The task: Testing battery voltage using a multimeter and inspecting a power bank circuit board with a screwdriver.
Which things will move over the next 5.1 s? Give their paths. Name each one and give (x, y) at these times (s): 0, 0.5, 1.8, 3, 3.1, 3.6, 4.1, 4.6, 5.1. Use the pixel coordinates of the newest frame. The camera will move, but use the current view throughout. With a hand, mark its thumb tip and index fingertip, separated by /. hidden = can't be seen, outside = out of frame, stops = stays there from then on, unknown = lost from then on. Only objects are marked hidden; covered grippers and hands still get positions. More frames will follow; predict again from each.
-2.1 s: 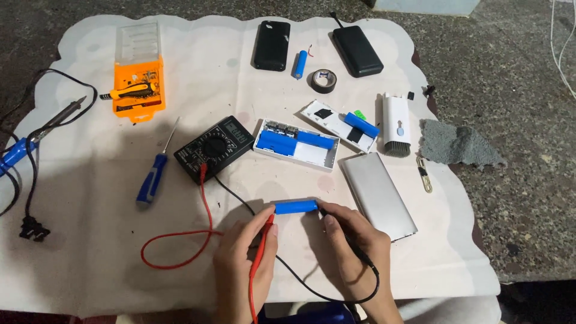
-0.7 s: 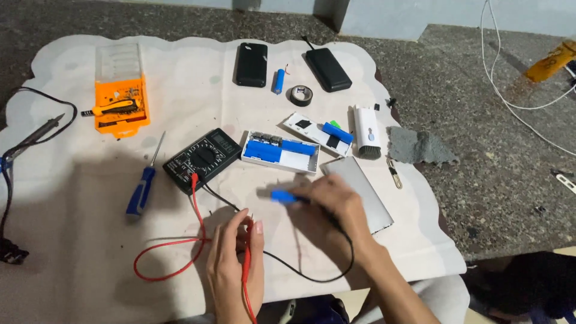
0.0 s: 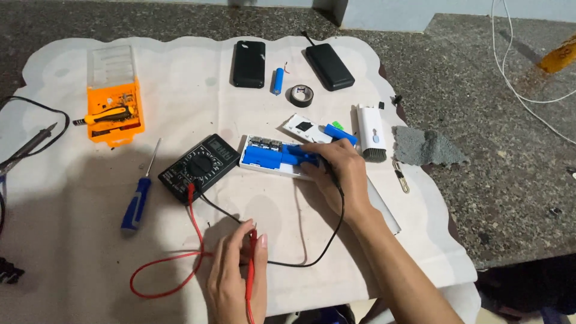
blue cylindrical battery cell with black mark: (340, 134) (340, 134) (335, 130) (334, 131) (333, 133) (327, 146) (319, 164) (301, 220) (302, 219)
black multimeter probe: (329, 171) (331, 172) (344, 146) (339, 146) (338, 146) (335, 146) (342, 175) (353, 243) (366, 249)
left hand: (262, 239)/(255, 222) (264, 236)/(258, 221) (264, 237)/(255, 226) (263, 237)/(258, 228) (264, 237)/(257, 228) (262, 240)/(257, 230) (269, 242)/(258, 230) (269, 242)/(249, 231) (266, 250)/(259, 237)
right hand: (304, 164)/(300, 149) (307, 159)/(305, 151) (346, 136)/(334, 126) (331, 132)/(330, 122) (329, 133)/(330, 123) (331, 128)/(332, 124) (311, 170)/(319, 165) (316, 234)/(323, 216) (353, 230)/(337, 207)

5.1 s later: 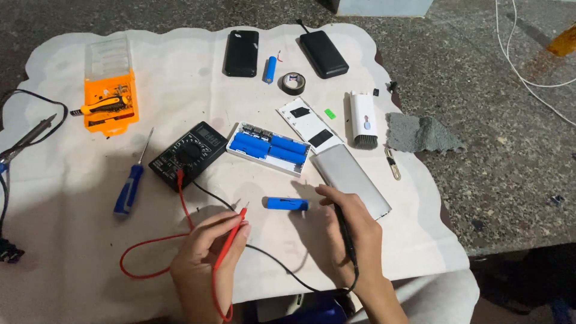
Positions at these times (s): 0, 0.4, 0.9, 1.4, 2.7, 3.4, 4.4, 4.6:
red multimeter probe: (231, 234) (237, 227) (243, 231) (246, 229) (249, 231) (251, 232) (248, 235) (247, 235)
black multimeter probe: (345, 230) (338, 242) (333, 234) (331, 232) stops
left hand: (249, 231)/(241, 218) (251, 222)/(251, 209) (256, 219)/(257, 211) (258, 221)/(257, 212) (263, 225)/(261, 213) (263, 225)/(262, 215) (259, 226)/(257, 212) (259, 225)/(256, 211)
right hand: (331, 211)/(318, 190) (334, 225)/(320, 205) (322, 224)/(317, 213) (320, 223)/(314, 213) (319, 221)/(311, 213) (314, 222)/(308, 211) stops

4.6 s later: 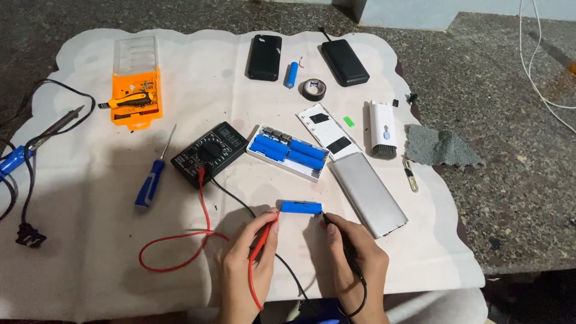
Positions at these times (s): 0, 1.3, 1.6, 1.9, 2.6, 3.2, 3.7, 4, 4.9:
red multimeter probe: (263, 236) (250, 236) (257, 235) (261, 235) (263, 235) (265, 235) (265, 237) (264, 234) (255, 231)
black multimeter probe: (343, 239) (376, 250) (352, 238) (346, 235) (345, 237) (346, 239) (345, 239) (345, 239) (330, 214)
left hand: (275, 227)/(274, 213) (260, 228)/(260, 213) (266, 227)/(266, 215) (271, 226)/(271, 215) (275, 226)/(275, 214) (276, 228)/(276, 216) (276, 227)/(276, 216) (274, 225)/(273, 213) (263, 222)/(260, 210)
right hand: (331, 230)/(325, 217) (376, 227)/(355, 212) (338, 228)/(339, 215) (332, 225)/(329, 215) (333, 226)/(327, 219) (334, 228)/(327, 220) (332, 228)/(326, 220) (333, 229)/(327, 220) (306, 213)/(303, 199)

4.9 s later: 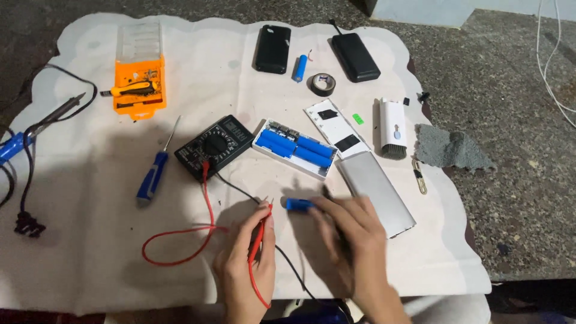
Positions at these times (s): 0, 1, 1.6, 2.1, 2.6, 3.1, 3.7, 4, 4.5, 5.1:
red multimeter probe: (261, 230) (261, 236) (266, 237) stops
black multimeter probe: (338, 216) (356, 216) (353, 238) (354, 239) (354, 240) (354, 241) (355, 243) (354, 242) (352, 242) (354, 246)
left hand: (268, 221)/(266, 208) (270, 223)/(271, 210) (278, 223)/(279, 212) stops
right hand: (314, 214)/(312, 199) (329, 216)/(332, 198) (343, 229)/(335, 219) (344, 230)/(336, 219) (344, 231)/(338, 220) (344, 233)/(336, 221) (344, 233)/(335, 224) (343, 234)/(335, 223) (340, 234)/(333, 219) (344, 238)/(336, 224)

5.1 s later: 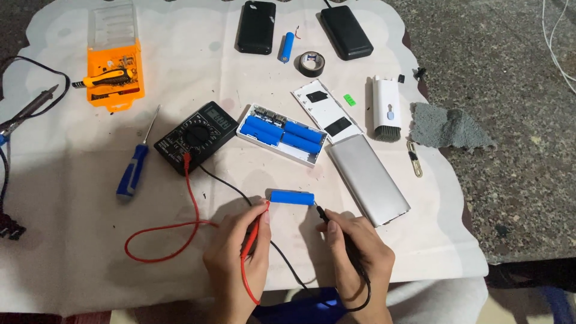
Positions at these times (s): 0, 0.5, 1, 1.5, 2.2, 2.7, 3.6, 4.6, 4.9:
blue cylindrical battery cell with black mark: (292, 197) (292, 197) (292, 197) (292, 197) (292, 197) (292, 197) (282, 197) (315, 194) (324, 200)
red multimeter probe: (254, 231) (254, 231) (254, 229) (253, 231) (251, 232) (251, 231) (232, 234) stops
black multimeter probe: (342, 236) (345, 234) (340, 232) (340, 231) (339, 232) (340, 232) (309, 200) (335, 188) (341, 190)
left hand: (265, 214)/(265, 206) (264, 216)/(266, 206) (267, 216)/(265, 206) (266, 216)/(266, 207) (264, 218)/(263, 207) (263, 218)/(263, 207) (241, 218)/(239, 206) (244, 215)/(241, 205) (247, 217)/(244, 206)
right hand: (331, 228)/(324, 214) (334, 224)/(327, 213) (327, 223)/(319, 212) (329, 224)/(322, 210) (328, 224)/(322, 211) (330, 224)/(323, 209) (286, 211)/(284, 184) (305, 207)/(313, 189) (315, 213)/(325, 191)

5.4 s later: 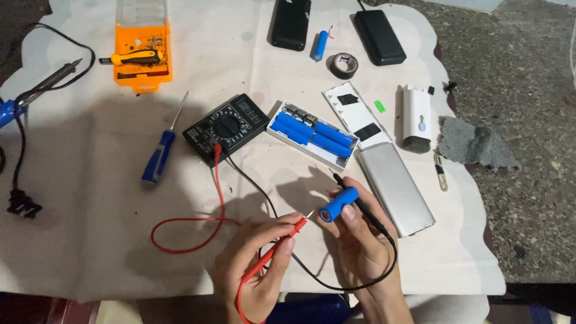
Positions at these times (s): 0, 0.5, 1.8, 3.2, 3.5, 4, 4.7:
blue cylindrical battery cell with black mark: (338, 204) (338, 204) (338, 215) (357, 231) (363, 229) (359, 233) (355, 234)
red multimeter probe: (277, 246) (276, 249) (286, 246) (357, 281) (356, 277) (317, 284) (306, 254)
black multimeter probe: (358, 202) (357, 202) (326, 206) (340, 219) (350, 212) (342, 217) (337, 219)
left hand: (286, 237)/(293, 228) (290, 239)/(295, 229) (315, 246)/(315, 239) (357, 295)/(360, 286) (352, 304)/(357, 288) (350, 289)/(357, 282) (345, 272)/(338, 268)
right hand: (344, 210)/(344, 180) (340, 210)/(342, 180) (341, 211)/(320, 199) (366, 223)/(344, 213) (372, 220)/(354, 209) (363, 223)/(339, 211) (357, 224)/(334, 214)

